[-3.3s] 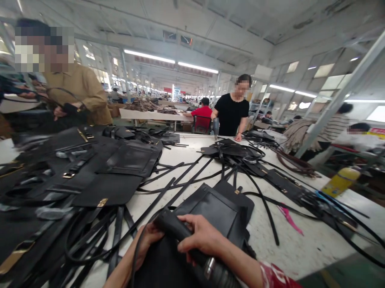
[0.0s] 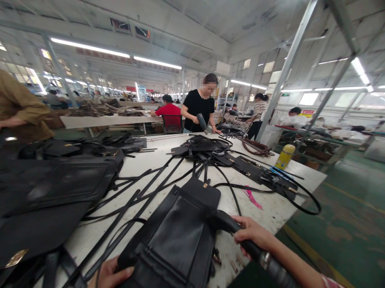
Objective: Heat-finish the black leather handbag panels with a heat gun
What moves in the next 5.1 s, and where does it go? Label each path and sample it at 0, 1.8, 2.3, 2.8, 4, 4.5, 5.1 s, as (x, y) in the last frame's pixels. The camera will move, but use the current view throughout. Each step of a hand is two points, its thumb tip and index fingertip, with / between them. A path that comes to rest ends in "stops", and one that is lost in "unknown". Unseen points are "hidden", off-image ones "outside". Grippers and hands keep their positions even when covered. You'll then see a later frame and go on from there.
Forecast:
black heat gun with hose: (233, 228) (199, 283) outside outside (182, 282) outside outside
black leather panel with pocket and clasp flap: (171, 244) (141, 262) (141, 262) (141, 262) (136, 266) (134, 270) (133, 266)
left hand: (136, 266)/(136, 268) outside unknown
right hand: (239, 241)/(225, 218) outside/(199, 266) outside/(191, 276) outside/(191, 274) outside/(179, 264) outside/(177, 287) outside/(174, 277)

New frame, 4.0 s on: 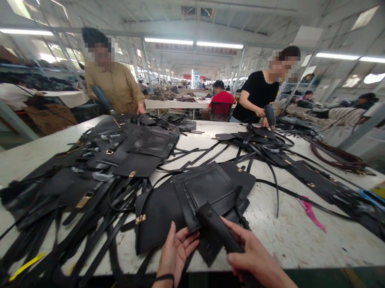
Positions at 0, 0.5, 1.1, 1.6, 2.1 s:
black heat gun with hose: (220, 230) (215, 240) (212, 234) (208, 228) (203, 219)
left hand: (181, 223)/(192, 226) (192, 231)/(192, 230) (190, 231)/(190, 231) (193, 232)/(193, 226) (193, 236)/(193, 232)
right hand: (230, 263)/(218, 218) (239, 276)/(216, 231) (228, 269)/(214, 224) (216, 249)/(204, 214) (206, 233)/(195, 205)

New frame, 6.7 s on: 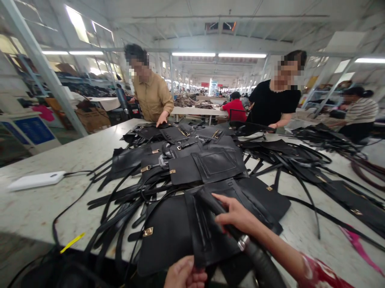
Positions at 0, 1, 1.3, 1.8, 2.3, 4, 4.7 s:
black heat gun with hose: (221, 214) (223, 256) (221, 231) (230, 242) (212, 227) (302, 247) (273, 230)
black leather panel with pocket and clasp flap: (199, 224) (204, 216) (204, 211) (203, 211) (196, 207) hidden hidden
left hand: (193, 252)/(200, 260) (202, 257)/(206, 262) (192, 258)/(194, 246) (185, 242)/(197, 241) (186, 241)/(193, 249) (205, 180)/(200, 179) (200, 194)/(201, 188)
right hand: (217, 222)/(212, 195) outside/(218, 241) (230, 261)/(220, 220) (247, 278)/(229, 232) (214, 242)/(206, 215) outside/(296, 235) (283, 258)/(268, 219)

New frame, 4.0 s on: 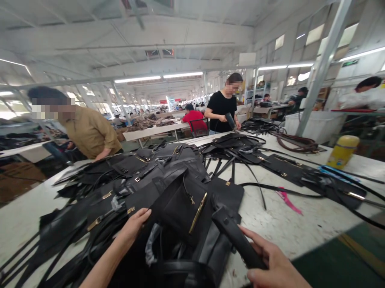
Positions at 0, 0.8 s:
black heat gun with hose: (236, 238) (221, 233)
left hand: (156, 213)/(153, 213) (158, 230)/(159, 221)
right hand: (252, 278)/(235, 228) (228, 257)/(218, 223)

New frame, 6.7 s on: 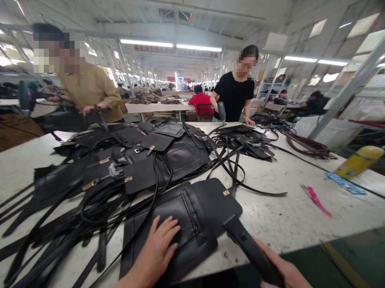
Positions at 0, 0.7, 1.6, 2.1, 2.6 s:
black heat gun with hose: (250, 246) (209, 227) (209, 205) (202, 210) (221, 202)
left hand: (170, 244)/(180, 230) (185, 246)/(184, 217) (185, 203)/(187, 193) (183, 206)/(190, 190) (180, 201)/(185, 189)
right hand: (260, 279)/(244, 238) (210, 245)/(204, 219) (206, 212)/(206, 198) (203, 219)/(200, 204) (216, 204)/(218, 191)

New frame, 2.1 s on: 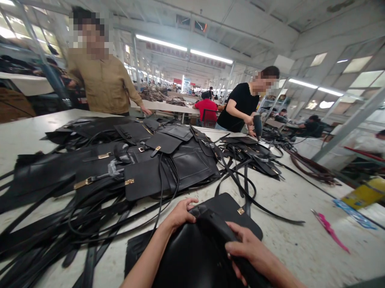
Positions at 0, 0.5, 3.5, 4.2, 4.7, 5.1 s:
black heat gun with hose: (223, 232) (245, 226) outside outside outside outside
black leather panel with pocket and clasp flap: (196, 244) (194, 248) (192, 275) (196, 264) (189, 274) outside
left hand: (195, 221)/(202, 202) (190, 215)/(196, 201) outside outside outside outside
right hand: (228, 247)/(218, 223) (242, 228)/(239, 210) outside outside outside/(181, 285) outside

